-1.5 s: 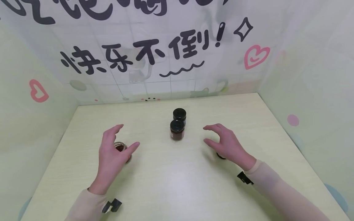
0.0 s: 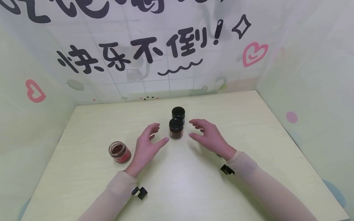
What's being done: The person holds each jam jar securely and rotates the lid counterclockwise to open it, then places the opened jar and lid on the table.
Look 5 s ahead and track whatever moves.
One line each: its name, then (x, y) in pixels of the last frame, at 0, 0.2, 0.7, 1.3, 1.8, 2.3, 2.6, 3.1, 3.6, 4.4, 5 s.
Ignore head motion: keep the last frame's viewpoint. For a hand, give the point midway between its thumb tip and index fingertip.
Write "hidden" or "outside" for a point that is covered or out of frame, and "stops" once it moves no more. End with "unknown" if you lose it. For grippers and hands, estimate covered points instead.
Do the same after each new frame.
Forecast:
jam jar with pink label: (176, 130) (176, 130) (176, 130) (176, 130) (176, 130) (176, 131) (176, 130) (175, 130) (174, 130) (172, 135) (171, 141)
black lid of pink-label jar: (176, 124) (176, 124) (176, 124) (176, 124) (176, 124) (176, 125) (176, 124) (176, 122) (177, 121) (176, 127) (178, 132)
left hand: (159, 131) (161, 130) (164, 129) (168, 131) (170, 131) (171, 131) (171, 130) (168, 129) (168, 127) (167, 134) (167, 138)
right hand: (185, 128) (183, 128) (180, 127) (176, 127) (176, 128) (176, 128) (176, 127) (175, 128) (176, 128) (174, 135) (172, 135)

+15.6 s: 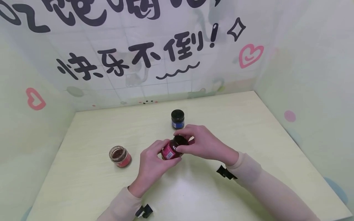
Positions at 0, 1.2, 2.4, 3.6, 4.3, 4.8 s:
jam jar with pink label: (171, 151) (172, 154) (166, 150) (146, 141) (143, 134) (141, 132)
black lid of pink-label jar: (180, 142) (181, 145) (183, 144) (205, 138) (222, 134) (233, 133)
left hand: (173, 150) (173, 153) (164, 151) (145, 140) (142, 133) (139, 131)
right hand: (171, 143) (170, 146) (173, 148) (200, 140) (219, 138) (226, 131)

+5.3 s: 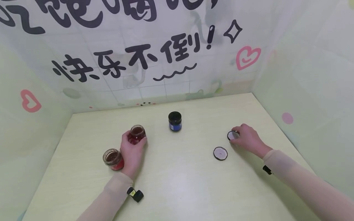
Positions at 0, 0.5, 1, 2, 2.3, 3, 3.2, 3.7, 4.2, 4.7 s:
left hand: (135, 134) (133, 135) (133, 133) (138, 124) (139, 122) (153, 120) (158, 120) (162, 119) (164, 119) (166, 118)
right hand: (227, 136) (226, 137) (226, 135) (210, 121) (203, 118) (190, 118) (187, 118) (183, 117) (178, 119) (176, 121)

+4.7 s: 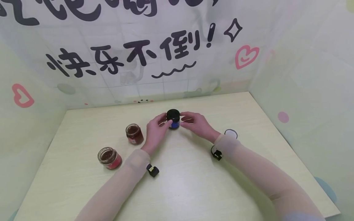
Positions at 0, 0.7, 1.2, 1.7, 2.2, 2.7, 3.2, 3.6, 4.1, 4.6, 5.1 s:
blue-label jam jar with black lid: (173, 119) (174, 119) (174, 121) (174, 119) (172, 118) (170, 121) (169, 124) (170, 128) (170, 134) (174, 139) (176, 141)
left hand: (165, 117) (167, 120) (167, 121) (167, 118) (165, 116) (163, 119) (163, 123) (164, 128) (164, 133) (170, 139) (171, 141)
right hand: (175, 119) (174, 119) (174, 119) (174, 117) (172, 117) (172, 120) (172, 124) (173, 128) (172, 127) (171, 130) (173, 134)

